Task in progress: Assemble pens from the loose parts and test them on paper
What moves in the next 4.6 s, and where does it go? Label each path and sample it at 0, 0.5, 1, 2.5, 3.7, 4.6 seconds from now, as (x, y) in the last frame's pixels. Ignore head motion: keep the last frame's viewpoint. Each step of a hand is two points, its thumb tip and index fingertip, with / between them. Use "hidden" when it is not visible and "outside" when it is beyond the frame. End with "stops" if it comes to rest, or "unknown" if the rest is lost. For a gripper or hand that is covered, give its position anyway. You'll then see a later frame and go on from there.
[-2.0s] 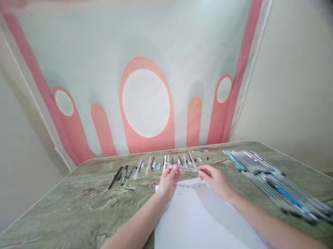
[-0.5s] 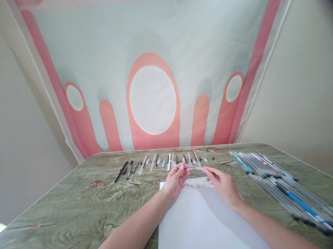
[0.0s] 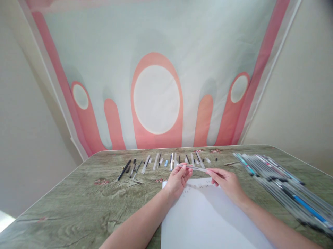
right hand: (210, 173)/(207, 171) (210, 175)/(210, 176) (210, 175)/(212, 177) (210, 175)/(208, 172) stops

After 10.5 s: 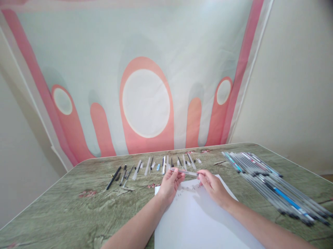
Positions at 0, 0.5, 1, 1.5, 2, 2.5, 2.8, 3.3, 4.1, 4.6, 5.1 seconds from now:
right hand: (201, 177)/(199, 177) (202, 176)/(200, 179) (201, 176)/(200, 177) (201, 176)/(201, 175) (202, 175)/(200, 177) (203, 175)/(201, 184) (201, 177)/(200, 176) (202, 176)/(200, 176) (203, 175)/(203, 182) (202, 176)/(202, 180) (203, 174)/(205, 185)

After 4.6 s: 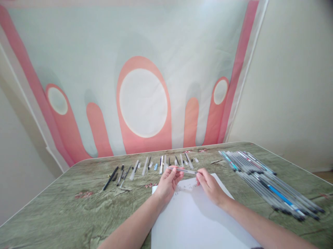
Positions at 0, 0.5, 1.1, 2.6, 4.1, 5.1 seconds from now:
clear pen with black end: (183, 170) (183, 171) (184, 171) (188, 169) (226, 175) (224, 176)
left hand: (175, 170)/(176, 169) (176, 170)/(177, 169) (176, 170)/(178, 168) (178, 170)/(180, 167) (209, 215)/(209, 198) (208, 215)/(209, 199)
right hand: (199, 175)/(198, 179) (199, 173)/(201, 184) (200, 173)/(200, 183) (196, 179)/(196, 163) (214, 176)/(216, 180) (213, 177)/(216, 181)

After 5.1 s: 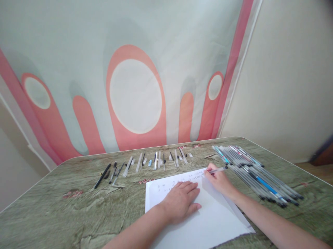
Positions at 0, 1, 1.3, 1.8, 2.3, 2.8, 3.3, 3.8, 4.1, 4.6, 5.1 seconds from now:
clear pen with black end: (216, 170) (217, 171) (217, 170) (217, 171) (218, 170) (211, 166) (198, 156) (198, 161) (203, 178) (205, 183) (206, 185)
small dark pen tip: hidden hidden hidden hidden hidden hidden (193, 156) (192, 160) (188, 177) (188, 180) (187, 180)
right hand: (206, 172)/(208, 175) (206, 172)/(209, 175) (207, 172)/(209, 175) (207, 172)/(209, 175) (206, 170)/(210, 174) (204, 161)/(200, 160) (193, 158)/(193, 156) (193, 161)/(193, 159) (190, 177)/(192, 176) (191, 181)/(192, 182) (191, 181)/(191, 182)

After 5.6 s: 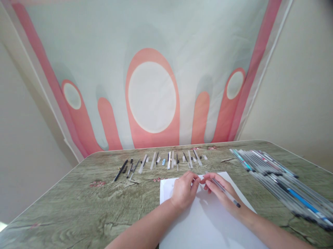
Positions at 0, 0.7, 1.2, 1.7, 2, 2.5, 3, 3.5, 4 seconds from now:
clear pen with black end: (224, 190) (222, 196) (223, 195) (222, 195) (221, 194) (228, 190) (232, 186) (223, 191) (221, 191)
left hand: (198, 180)/(198, 183) (202, 185)/(202, 187) (203, 184)/(204, 186) (200, 183)/(204, 183) (199, 183)/(203, 183) (199, 180)/(194, 174) (201, 181)/(195, 176) (202, 181)/(197, 176) (201, 185)/(202, 182)
right hand: (208, 182)/(205, 179) (207, 186)/(205, 184) (208, 186)/(205, 181) (209, 186)/(205, 181) (208, 186)/(205, 181) (212, 183)/(204, 177) (215, 178)/(210, 177) (208, 184)/(208, 178) (207, 185)/(207, 179)

